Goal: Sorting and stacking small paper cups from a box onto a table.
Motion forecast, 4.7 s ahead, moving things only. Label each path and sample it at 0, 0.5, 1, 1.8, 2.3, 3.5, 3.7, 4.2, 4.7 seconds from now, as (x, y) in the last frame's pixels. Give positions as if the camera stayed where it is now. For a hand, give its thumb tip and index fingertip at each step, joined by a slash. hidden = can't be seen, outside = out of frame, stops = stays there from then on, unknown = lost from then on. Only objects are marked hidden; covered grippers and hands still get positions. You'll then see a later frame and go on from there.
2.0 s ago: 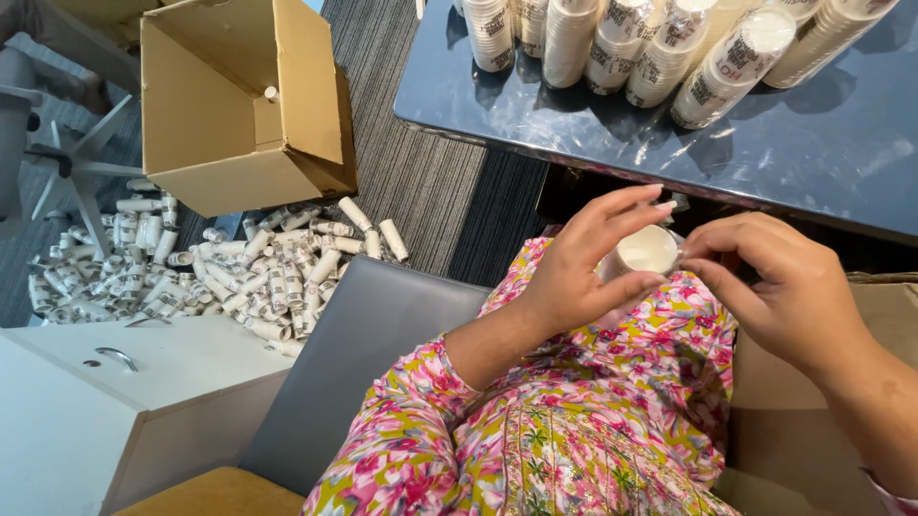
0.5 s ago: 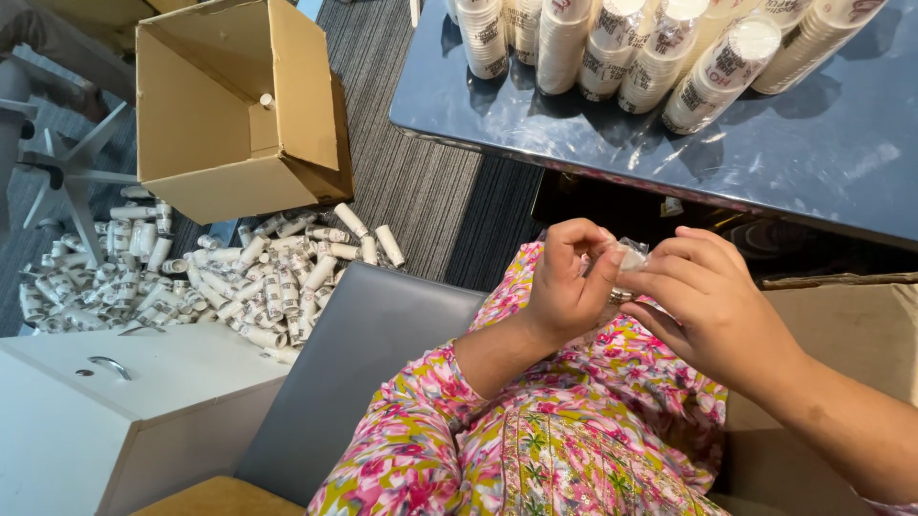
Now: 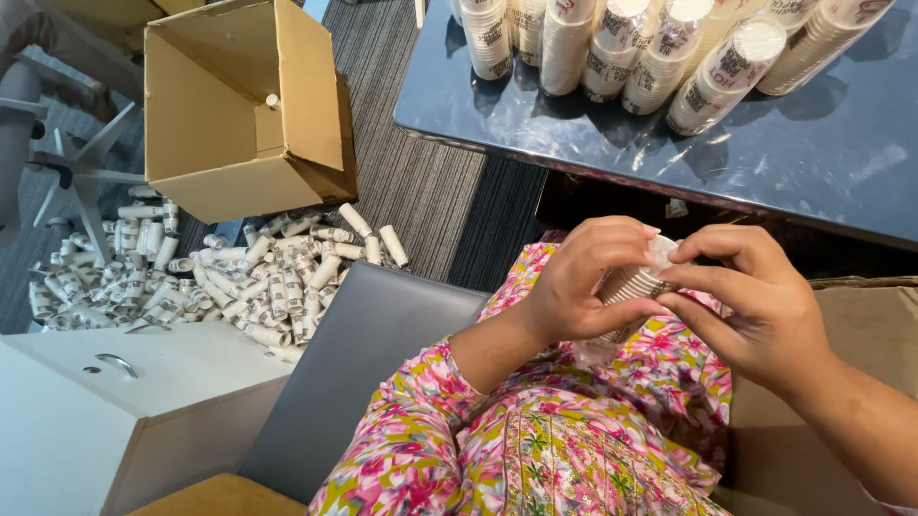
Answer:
plastic-wrapped sleeve of paper cups: (625, 294) (620, 345) (649, 300) (747, 232) (625, 185) hidden hidden hidden hidden
left hand: (661, 319)/(649, 256) (646, 293)/(635, 258) (628, 255)/(636, 210) (740, 290)/(739, 231) (633, 216)/(598, 156) (661, 172)/(656, 154) (854, 227)/(870, 213) outside outside
right hand: (666, 304)/(670, 275) (651, 320)/(656, 255) (718, 244)/(736, 198) (787, 247)/(786, 199) (708, 282)/(691, 235) (732, 286)/(723, 239) outside (872, 350)/outside outside

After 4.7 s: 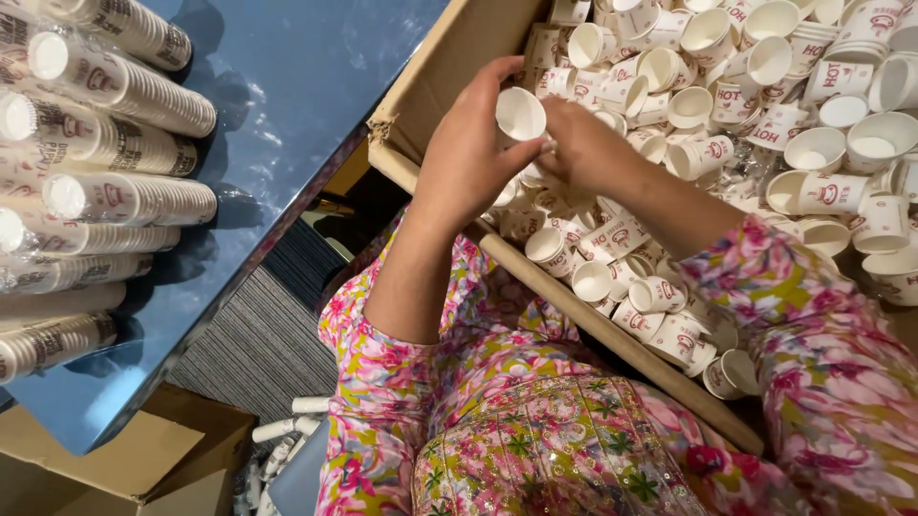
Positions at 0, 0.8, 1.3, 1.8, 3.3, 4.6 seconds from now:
small stack of paper cups: (519, 118) (551, 127) (555, 137) (565, 143) (575, 143) (576, 119)
white printed paper cup: hidden hidden (619, 83) (596, 110) hidden hidden
left hand: (546, 152)/(517, 61) (566, 166)/(560, 60) (563, 169)/(560, 92) (579, 179)/(551, 41) (575, 177)/(579, 75) (567, 170)/(586, 90)
right hand: (544, 158)/(536, 117) (593, 128)/(575, 109) (622, 88)/(629, 58) (592, 145)/(611, 97) (601, 169)/(610, 149) (607, 109)/(589, 102)

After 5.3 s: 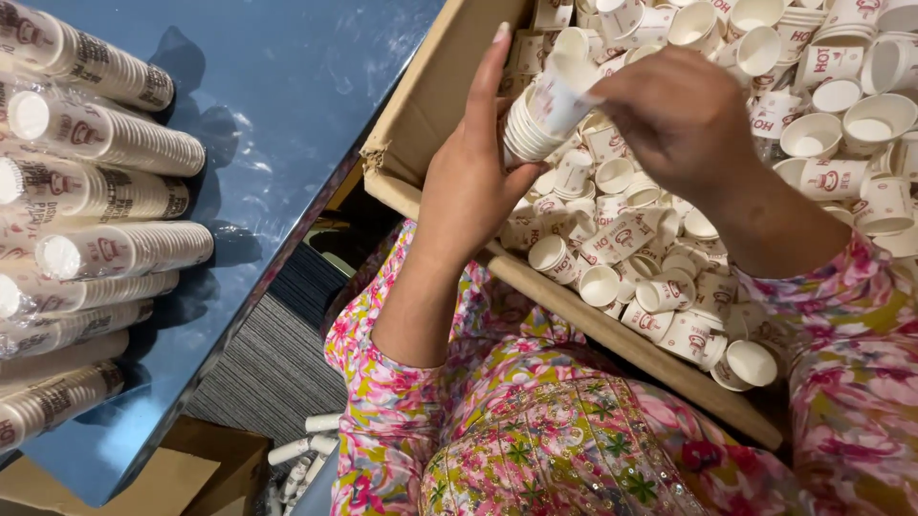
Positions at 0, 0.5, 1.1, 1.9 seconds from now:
small stack of paper cups: (531, 132) (540, 123) (536, 136) (520, 111)
white printed paper cup: hidden (594, 104) (542, 115) hidden
left hand: (539, 164)/(491, 39) (539, 169)/(538, 64) (535, 176)/(529, 57) (529, 159)/(511, 56)
right hand: (610, 97)/(600, 92) (595, 120)/(599, 90) (558, 154)/(540, 120) (558, 115)/(556, 58)

